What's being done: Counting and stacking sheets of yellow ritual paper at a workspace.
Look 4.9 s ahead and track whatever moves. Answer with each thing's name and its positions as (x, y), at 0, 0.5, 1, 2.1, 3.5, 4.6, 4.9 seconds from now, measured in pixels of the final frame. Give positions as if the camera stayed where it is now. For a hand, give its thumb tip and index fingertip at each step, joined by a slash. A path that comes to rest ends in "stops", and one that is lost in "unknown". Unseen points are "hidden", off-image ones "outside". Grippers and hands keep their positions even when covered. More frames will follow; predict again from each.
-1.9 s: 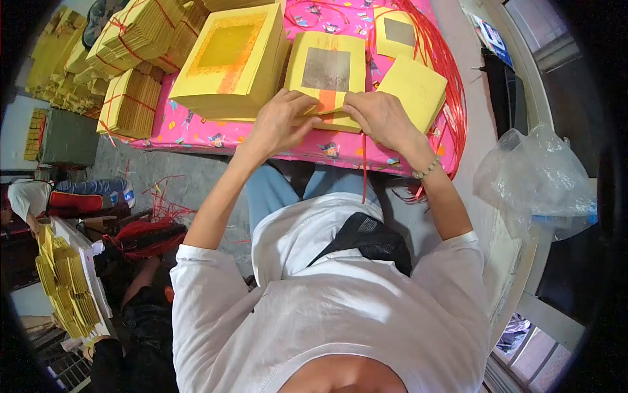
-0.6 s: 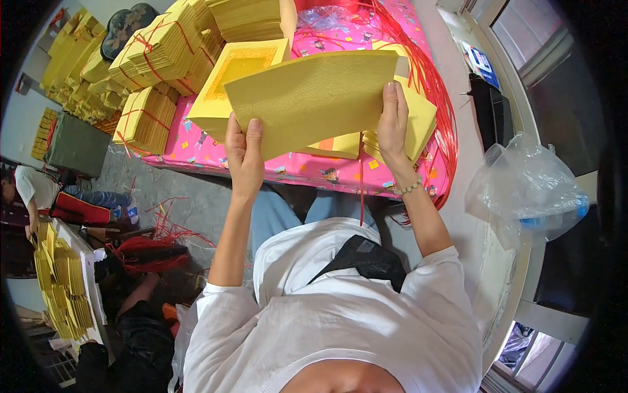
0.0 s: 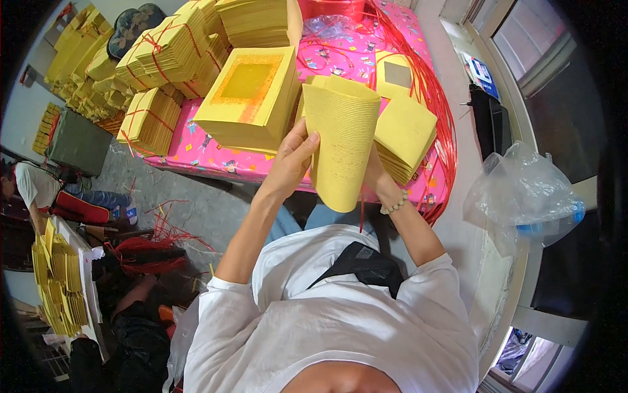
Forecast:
bunch of yellow ritual paper sheets: (342, 140) (327, 109) (330, 115) (329, 117) (341, 115) (343, 149) (339, 150)
left hand: (316, 131)/(323, 112) (311, 117)/(299, 95) (311, 120)/(309, 112) (319, 121)/(313, 109) (331, 110)/(333, 107) (331, 143)/(329, 124) (327, 142)/(326, 125)
right hand: (339, 130)/(334, 113) (329, 131)/(342, 98) (331, 129)/(339, 102) (335, 111)/(351, 68) (348, 112)/(349, 101) (377, 111)/(367, 111) (365, 137)/(358, 140)

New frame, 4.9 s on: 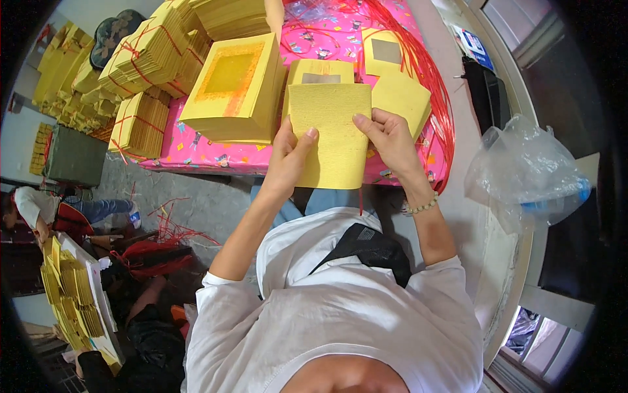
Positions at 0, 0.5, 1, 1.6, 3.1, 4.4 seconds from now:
bunch of yellow ritual paper sheets: (330, 134) (319, 138) (309, 132) (388, 96) (395, 109) (400, 100)
left hand: (316, 127)/(314, 109) (305, 136)/(302, 117) (293, 133)/(290, 115) (380, 84)/(369, 74) (380, 97)/(372, 77) (315, 142)/(316, 132)
right hand: (355, 118)/(349, 121) (342, 147)/(336, 151) (337, 171)/(334, 172) (413, 107)/(412, 108) (414, 115)/(428, 100) (353, 142)/(356, 121)

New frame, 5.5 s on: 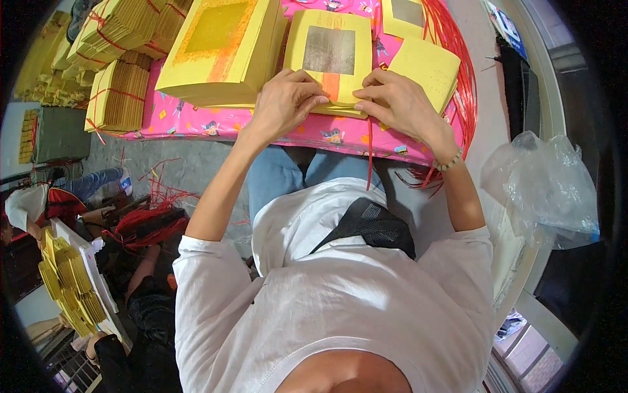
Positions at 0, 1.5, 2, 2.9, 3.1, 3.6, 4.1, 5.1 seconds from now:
bunch of yellow ritual paper sheets: (329, 58) (348, 53) (339, 50) (337, 58) (341, 58) (355, 69) (363, 95) (326, 154)
left hand: (323, 100)/(319, 95) (298, 59)/(308, 64) (310, 64)/(296, 30) (313, 43)/(320, 29) (318, 42)/(323, 28) (340, 67)/(332, 41) (342, 92)/(333, 58) (297, 145)/(291, 120)
right hand: (363, 106)/(364, 96) (350, 90)/(352, 34) (332, 78)/(342, 45) (344, 53)/(342, 38) (345, 57)/(346, 34) (353, 80)/(370, 39) (395, 66)/(381, 54) (342, 149)/(337, 144)

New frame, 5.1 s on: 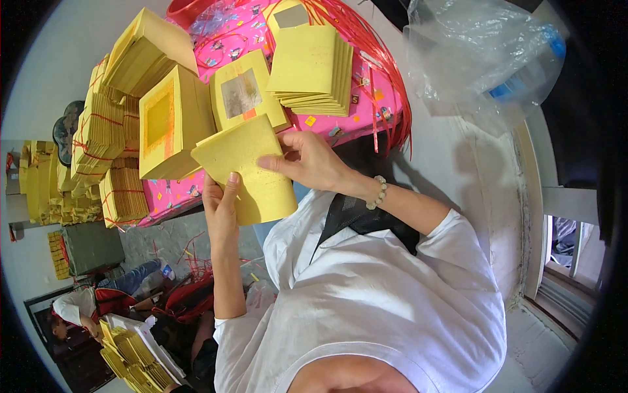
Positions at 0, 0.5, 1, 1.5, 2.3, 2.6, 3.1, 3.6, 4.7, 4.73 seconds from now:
bunch of yellow ritual paper sheets: (246, 169) (243, 165) (236, 147) (269, 67) (316, 70) (317, 71) (321, 74) (310, 62) stops
left hand: (235, 174)/(227, 158) (230, 171)/(222, 153) (221, 154)/(214, 140) (252, 60)/(252, 55) (308, 63)/(298, 64) (311, 62)/(302, 62) (313, 65)/(287, 58) (271, 73)/(264, 69) (302, 102)/(280, 59) (303, 102)/(281, 59)
right hand: (265, 159)/(266, 157) (267, 171)/(275, 169) (275, 170)/(281, 171) (294, 70)/(299, 71) (329, 71)/(347, 54) (330, 71)/(339, 42) (333, 73)/(342, 48) (325, 60)/(337, 35) (316, 63)/(323, 35) (316, 63)/(323, 35)

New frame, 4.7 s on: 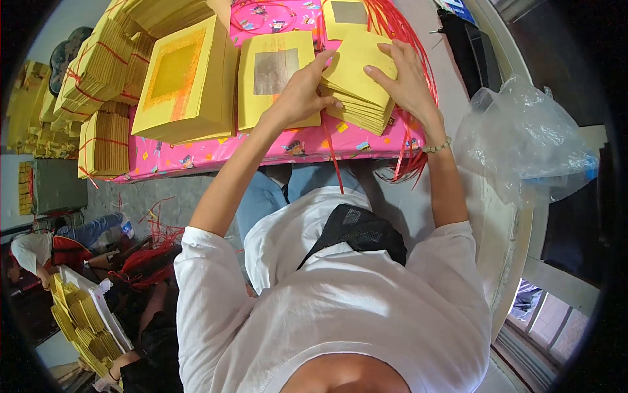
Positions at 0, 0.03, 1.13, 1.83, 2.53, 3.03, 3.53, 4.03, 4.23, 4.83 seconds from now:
bunch of yellow ritual paper sheets: (276, 76) (276, 76) (276, 76) (276, 76) (275, 79) (275, 77) (265, 49) (267, 90) (280, 93) (290, 102)
left hand: (339, 104)/(335, 53) (340, 105)/(335, 53) (322, 107)/(311, 56) (271, 127)/(271, 112) (271, 121)/(269, 115) (276, 118)/(275, 105) (248, 82)/(246, 66) (241, 114)/(251, 102) (249, 114)/(247, 99) (262, 106)/(260, 85)
right hand: (368, 72)/(384, 46) (368, 72)/(384, 46) (373, 67)/(388, 40) (307, 120)/(305, 106) (303, 114)/(307, 105) (302, 109)/(305, 102) (291, 98)/(299, 61) (285, 115)/(286, 50) (283, 131)/(279, 78) (301, 106)/(297, 83)

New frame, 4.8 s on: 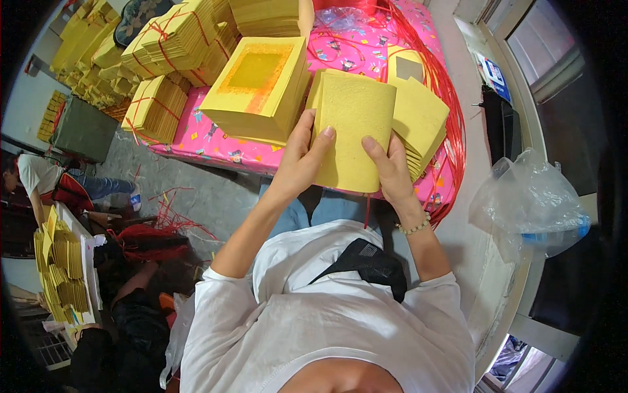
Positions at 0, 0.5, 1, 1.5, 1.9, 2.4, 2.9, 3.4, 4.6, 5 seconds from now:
bunch of yellow ritual paper sheets: (354, 132) (350, 131) (357, 137) (352, 139) (349, 139) (351, 156) (347, 165) (352, 168) (416, 100) (410, 126)
left hand: (334, 127)/(334, 110) (333, 120)/(337, 107) (339, 134)/(339, 113) (337, 129)/(337, 114) (336, 126)/(333, 112) (333, 145)/(331, 126) unknown
right hand: (365, 137)/(362, 119) (358, 132)/(359, 116) (359, 148)/(366, 126) (356, 143)/(364, 123) (352, 140)/(358, 121) (381, 131)/(376, 125) (373, 153)/(364, 153) (370, 174)/(360, 174) (436, 114)/(436, 111) (426, 135)/(436, 133)

